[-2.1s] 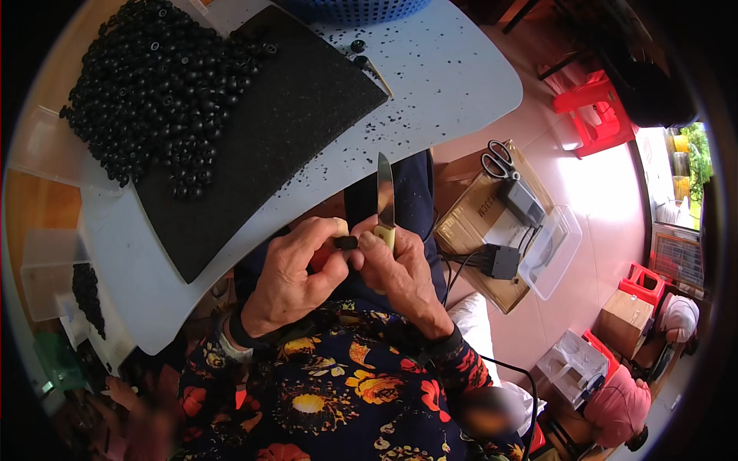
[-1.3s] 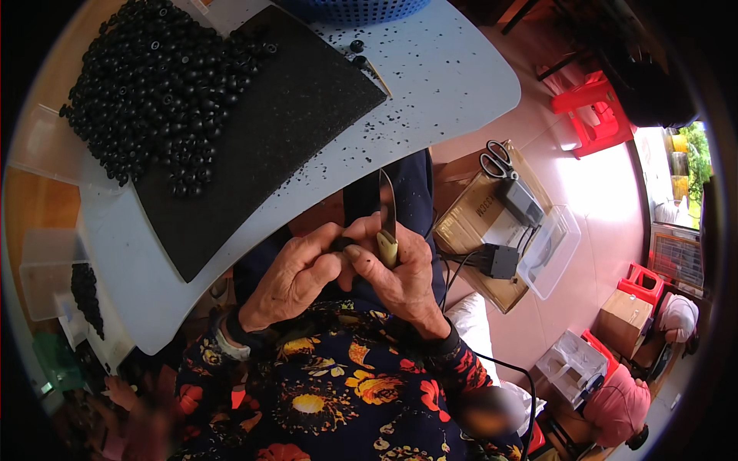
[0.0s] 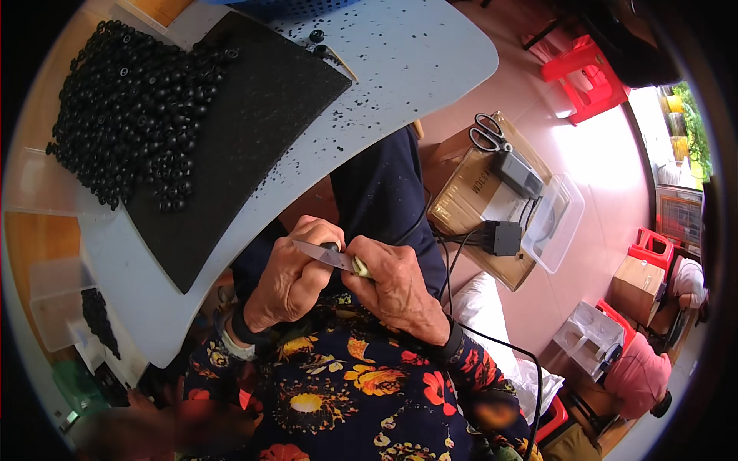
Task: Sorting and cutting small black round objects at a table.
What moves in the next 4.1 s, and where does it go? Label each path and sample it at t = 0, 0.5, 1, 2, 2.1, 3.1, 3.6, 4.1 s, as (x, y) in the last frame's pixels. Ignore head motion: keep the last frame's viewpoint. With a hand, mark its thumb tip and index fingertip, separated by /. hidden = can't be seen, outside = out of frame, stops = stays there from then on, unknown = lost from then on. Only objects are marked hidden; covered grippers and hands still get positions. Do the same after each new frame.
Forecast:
small knife with pale yellow handle: (341, 260) (344, 260) (390, 219) (353, 262) (353, 261) (352, 255) (365, 236) (344, 253)
small black round cap: (330, 248) (334, 249) (343, 264) (345, 250) (345, 249) (337, 242) stops
left hand: (329, 263)/(335, 253) (332, 263)/(332, 255) (344, 279)/(351, 272) (344, 262)/(340, 260) (344, 263)/(341, 260) (337, 249)/(342, 254) (334, 251)/(338, 249) (333, 253)/(338, 245)
right hand: (345, 276)/(356, 262) (345, 278)/(358, 261) (384, 237)/(390, 243) (350, 279)/(364, 264) (350, 279)/(364, 264) (358, 265)/(371, 259) (361, 257)/(370, 256) (343, 270)/(359, 261)

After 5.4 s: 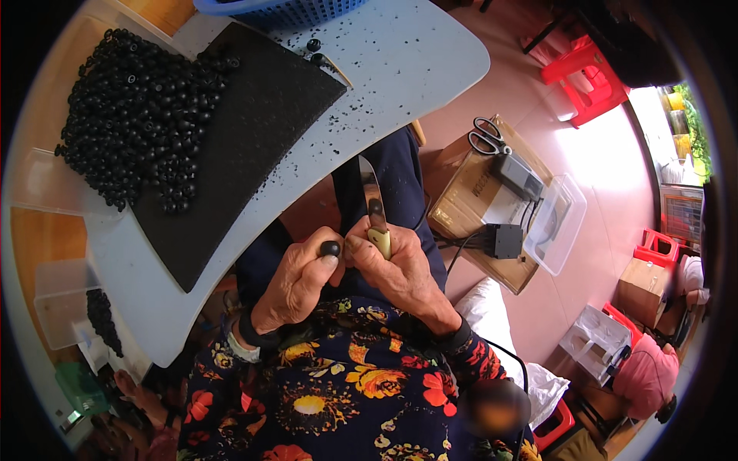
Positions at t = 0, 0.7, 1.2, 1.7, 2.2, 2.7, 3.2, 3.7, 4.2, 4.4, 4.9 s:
small knife with pale yellow handle: (376, 214) (323, 234) (285, 201) (287, 143) (315, 85) (207, 75) (231, 158) (191, 176) (199, 168) (212, 176) (260, 208)
small black round cap: hidden hidden hidden hidden hidden hidden hidden hidden (205, 186) (212, 205) (244, 218)
left hand: (333, 260)/(340, 259) (309, 268)/(331, 252) (276, 254)/(298, 255) (296, 258)/(300, 274) (302, 267)/(315, 271) (216, 260)/(236, 257) (219, 249)/(239, 240) (258, 289)/(268, 292) (230, 258)/(252, 257) (207, 238)/(243, 240) (220, 220)/(248, 190)
right hand: (352, 243)/(348, 252) (320, 275)/(325, 258) (283, 244)/(284, 239) (280, 170)/(276, 173) (297, 117)/(300, 124) (202, 108)/(207, 91) (239, 183)/(242, 181) (205, 188)/(195, 171) (215, 194)/(205, 181) (218, 217)/(203, 199) (250, 242)/(229, 206)

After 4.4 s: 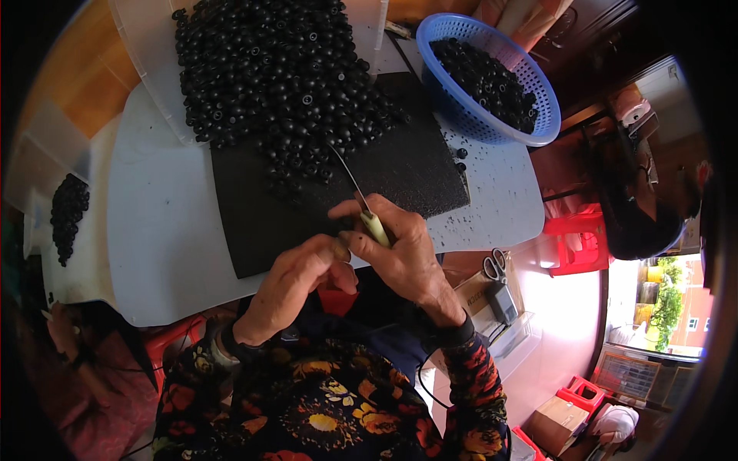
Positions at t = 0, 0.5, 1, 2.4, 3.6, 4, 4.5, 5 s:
small knife with pale yellow handle: (363, 203) (387, 254) (423, 250) (439, 261) (410, 292) (430, 293) (401, 299) (394, 298)
small black round cap: (345, 225) (370, 254) (377, 258) (393, 271) hidden (403, 282) (399, 285) (394, 285)
left hand: (326, 249)/(347, 267) (359, 246)/(380, 233) (384, 269)/(385, 250) (388, 276)/(398, 260) (403, 289)/(400, 271) (404, 287)/(403, 299) (399, 294)/(394, 296) (392, 294)/(390, 295)
right hand: (346, 239)/(337, 214) (360, 274)/(364, 237) (391, 265)/(385, 259) (409, 271)/(401, 274) (399, 298)/(416, 272) (417, 285)/(416, 276) (395, 307)/(410, 303) (389, 309)/(405, 302)

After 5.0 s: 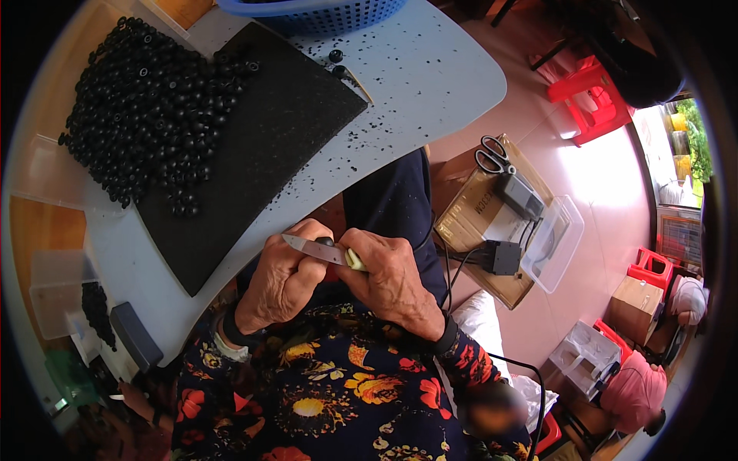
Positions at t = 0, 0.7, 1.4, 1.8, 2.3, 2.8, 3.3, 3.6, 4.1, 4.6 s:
small knife with pale yellow handle: (334, 255) (335, 260) (347, 262) (338, 263) (365, 228) (361, 228) (335, 236) (333, 269) (271, 158) (202, 177)
small black round cap: (324, 242) (327, 248) (331, 251) (328, 251) (323, 279) (317, 271) (290, 261) (279, 240) hidden hidden
left hand: (322, 253)/(327, 254) (324, 257)/(329, 257) (327, 263)/(331, 257) (327, 263)/(329, 257) (325, 287)/(331, 277) (321, 277)/(328, 271) (289, 270)/(316, 263) (276, 251)/(303, 258) (251, 248)/(279, 261) (230, 276)/(254, 288)
right hand: (335, 268)/(347, 255) (338, 266)/(351, 257) (343, 275)/(357, 266) (336, 274)/(349, 267) (361, 246)/(366, 252) (325, 261)/(340, 266) (310, 267)/(299, 251) (303, 264)/(292, 250) (248, 191)/(258, 182) (203, 194)/(202, 182)

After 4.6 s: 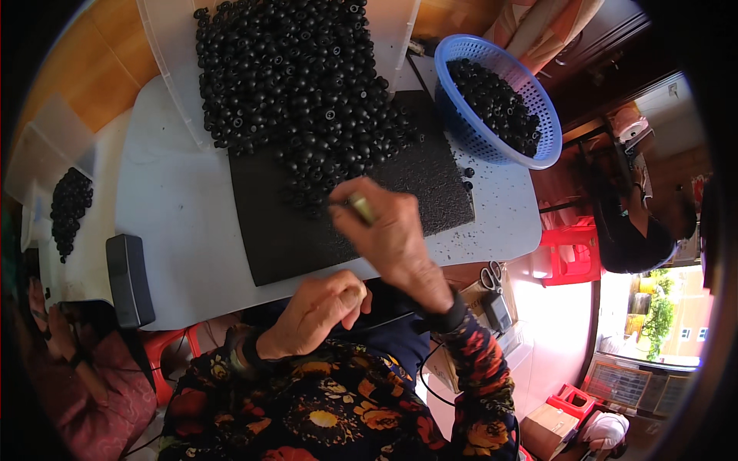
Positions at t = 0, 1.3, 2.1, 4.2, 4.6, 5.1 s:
small knife with pale yellow handle: (351, 194) (425, 261) (430, 272) (442, 301) (450, 299) (410, 314)
small black round cap: (338, 203) (382, 267) (398, 281) (407, 293) (416, 301) (409, 298)
left hand: (351, 292)/(358, 309) (386, 279)/(385, 262) (391, 287)/(408, 268) (414, 301)/(405, 302) (413, 307)/(410, 303) (408, 306)/(407, 301)
right hand: (342, 207)/(347, 196) (400, 276)/(390, 274) (401, 284)/(401, 288) (426, 304)/(427, 299) (422, 305)/(430, 298) (406, 323)/(416, 321)

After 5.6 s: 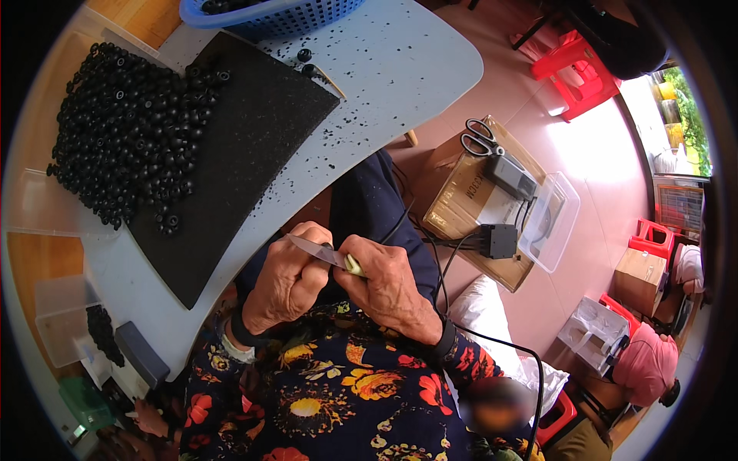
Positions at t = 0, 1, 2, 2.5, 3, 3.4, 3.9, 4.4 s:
small knife with pale yellow handle: (334, 257) (372, 222) (345, 246) (352, 233) (357, 233) (377, 230) (364, 227) (367, 229)
small black round cap: (326, 247) (330, 281) (323, 264) (329, 270) (324, 265) (323, 264) (325, 270) (329, 259)
left hand: (322, 257)/(323, 255) (329, 292)/(333, 282) (324, 273)/(328, 277) (323, 277)/(327, 265) (333, 274)/(331, 277) (327, 271)/(331, 278) (328, 276)/(334, 269) (336, 269)/(336, 268)
right hand: (337, 276)/(346, 259) (372, 239)/(381, 243) (346, 264)/(359, 261) (335, 255)/(341, 266) (342, 252)/(346, 262) (351, 253)/(343, 247) (332, 264)/(336, 251) (338, 257)/(338, 247)

